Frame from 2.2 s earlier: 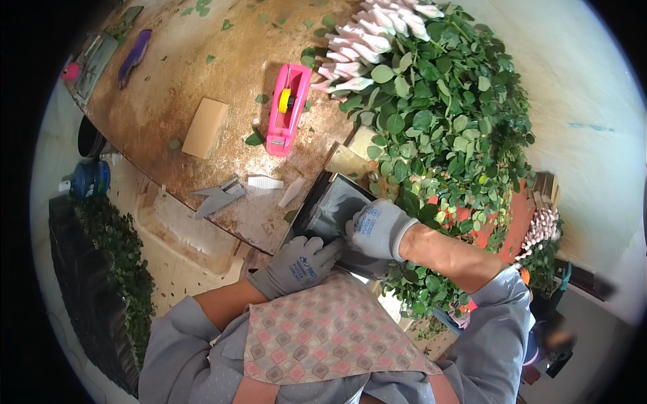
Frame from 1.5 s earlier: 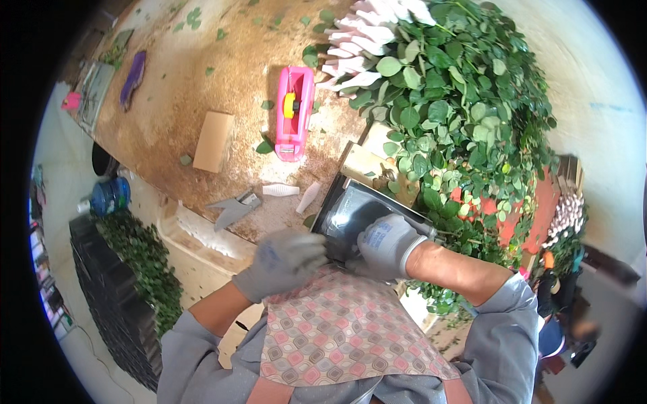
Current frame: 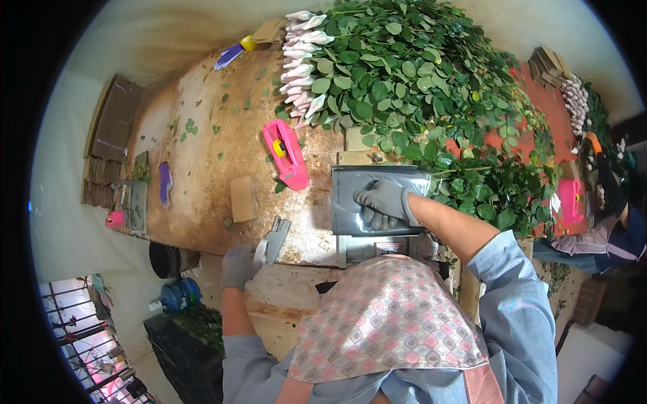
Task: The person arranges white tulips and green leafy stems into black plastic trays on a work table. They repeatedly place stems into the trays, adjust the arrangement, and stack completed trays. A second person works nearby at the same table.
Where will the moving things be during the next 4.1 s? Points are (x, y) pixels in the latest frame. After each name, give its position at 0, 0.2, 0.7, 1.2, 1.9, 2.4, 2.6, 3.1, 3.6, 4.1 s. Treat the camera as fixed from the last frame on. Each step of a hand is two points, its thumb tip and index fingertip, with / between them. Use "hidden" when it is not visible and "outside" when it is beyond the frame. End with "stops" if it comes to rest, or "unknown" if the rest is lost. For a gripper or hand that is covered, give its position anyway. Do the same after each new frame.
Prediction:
rose bouquet in black wrapping: (409, 184) (414, 184) (414, 186) (410, 187) (406, 188) (399, 184) (392, 182) (399, 180) (400, 181) (397, 176)
gray metal stapler: (274, 240) (274, 240) (277, 232) (305, 220) (328, 211) (309, 193) (323, 184) (330, 177) (314, 173) (323, 236)
left hand: (260, 260)/(253, 248) (275, 267)/(258, 244) (282, 247)/(264, 236) (299, 246)/(312, 226) (317, 224)/(311, 212) (294, 193)/(298, 183) (311, 171)/(312, 167) (327, 171)/(326, 168) (320, 169)/(317, 163) (323, 233)/(322, 224)
right hand: (357, 197)/(366, 217) (357, 199)/(368, 218) (356, 201)/(373, 199) (356, 202)/(370, 206) (360, 205)/(370, 208) (361, 203)/(380, 206) (365, 203)/(387, 204) (370, 204)/(394, 206) stops

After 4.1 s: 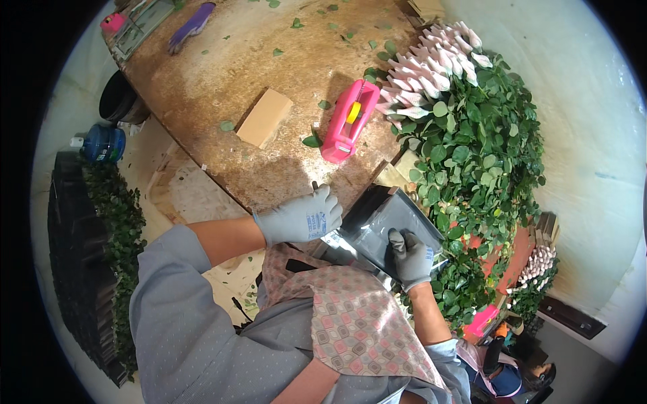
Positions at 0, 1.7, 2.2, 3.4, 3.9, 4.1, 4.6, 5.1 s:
rose bouquet in black wrapping: (409, 220) (427, 249) (413, 247) (406, 244) stops
gray metal stapler: (329, 230) (430, 251) (419, 279) (364, 235) (275, 178) stops
left hand: (324, 222)/(328, 213) (381, 268)/(408, 244) (368, 261)/(403, 250) (366, 235)/(372, 220) (273, 193)/(267, 159) (275, 192)/(266, 159) (256, 187)/(249, 163) (252, 182)/(247, 160)
right hand: (392, 235)/(397, 243) (406, 275)/(415, 245) (417, 302)/(415, 284) (401, 283)/(421, 252) (422, 202)/(424, 183) (365, 136)/(366, 137) (352, 160)/(356, 159) (339, 194)/(334, 197)

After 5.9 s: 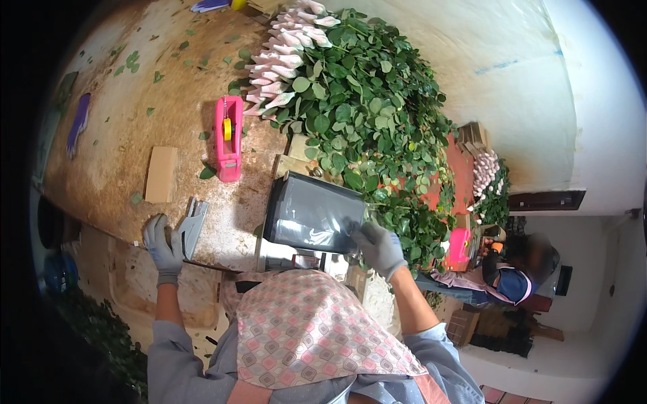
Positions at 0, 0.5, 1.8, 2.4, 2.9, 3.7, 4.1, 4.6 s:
rose bouquet in black wrapping: (336, 216) (336, 216) (336, 216) (336, 216) (336, 224) (309, 211) (319, 209) (323, 206)
left hand: (173, 232)/(164, 217) (193, 205)/(189, 193) (257, 155)/(250, 164) (336, 188)/(331, 180) (333, 222)/(351, 186) (291, 242)/(324, 202) (293, 239)/(313, 191) (267, 212)/(248, 176)
right hand: (353, 235)/(355, 233) (242, 153)/(243, 150) (325, 267)/(323, 271) (388, 252)/(378, 266) (339, 269)/(326, 275) (320, 243)/(317, 244) (331, 259)/(328, 263) (341, 228)/(332, 224)

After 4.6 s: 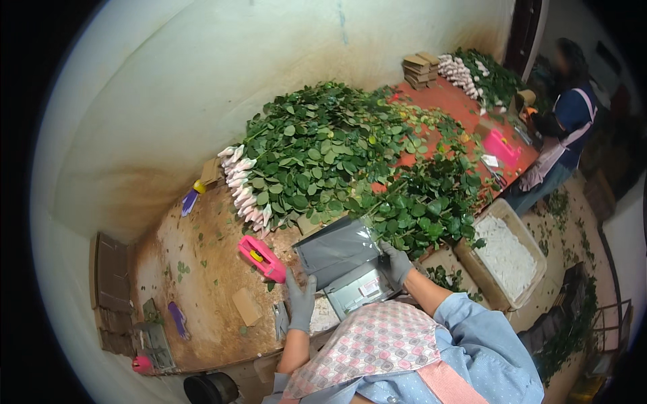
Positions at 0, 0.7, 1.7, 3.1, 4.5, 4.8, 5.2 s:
rose bouquet in black wrapping: (354, 242) (368, 223) (521, 363) (542, 389) (488, 384) (492, 379) (492, 379)
left hand: (312, 278)/(289, 269) (308, 286)/(306, 264) (533, 335)/(530, 332) (558, 350)/(554, 359) (446, 346)/(434, 343) (453, 353)/(440, 352) (431, 342)/(423, 343)
right hand: (379, 243)/(374, 246) (410, 228)/(409, 226) (504, 359)/(502, 347) (522, 395)/(526, 381) (462, 391)/(463, 391) (443, 403)/(443, 403) outside

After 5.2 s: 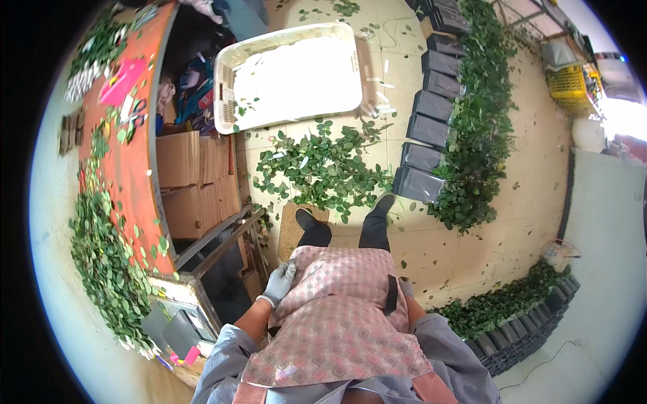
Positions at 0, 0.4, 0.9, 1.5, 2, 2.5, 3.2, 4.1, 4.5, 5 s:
left hand: (291, 266)/(294, 264) (269, 282)/(275, 283) (259, 274)/(264, 273) (275, 289)/(280, 284) (273, 322)/(279, 314) (352, 310)/(358, 308) (341, 312)/(345, 309) (183, 372)/(182, 365) (125, 349)/(116, 350) (119, 308)/(105, 306)
right hand: (394, 277)/(396, 276) (371, 229)/(376, 225) (343, 182)/(349, 179) (312, 149)/(316, 142) (226, 248)/(222, 238) (271, 184)/(275, 176) (228, 214)/(228, 209) (167, 266)/(153, 254) (157, 261)/(147, 249) (163, 263)/(151, 249)

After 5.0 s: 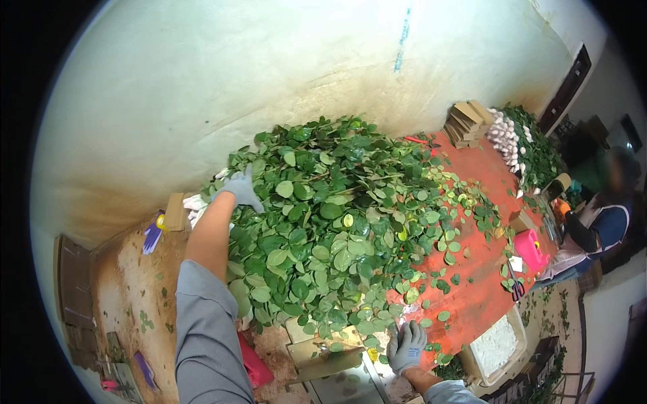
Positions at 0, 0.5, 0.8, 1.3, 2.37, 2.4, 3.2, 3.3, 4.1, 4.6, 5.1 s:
bunch of leafy roses with netted buds: (288, 182) (304, 198) (314, 174) (354, 267) (367, 291) (367, 291) hidden hidden hidden hidden hidden
bunch of leafy roses with netted buds: hidden hidden hidden hidden (324, 209) (328, 214) (314, 258) (314, 258) hidden hidden hidden
bunch of leafy roses with netted buds: hidden hidden hidden hidden hidden hidden hidden (290, 154) (294, 153) (325, 174) (372, 209)
left hand: (262, 212)/(251, 164) (267, 217)/(256, 181) (264, 225)/(263, 186) (316, 346)/(320, 316) (277, 242)/(270, 213) (283, 254)/(276, 228) (282, 200)/(279, 174) (269, 174)/(261, 144) (252, 181)/(246, 152) (273, 223)/(266, 189) (298, 260)/(300, 222)

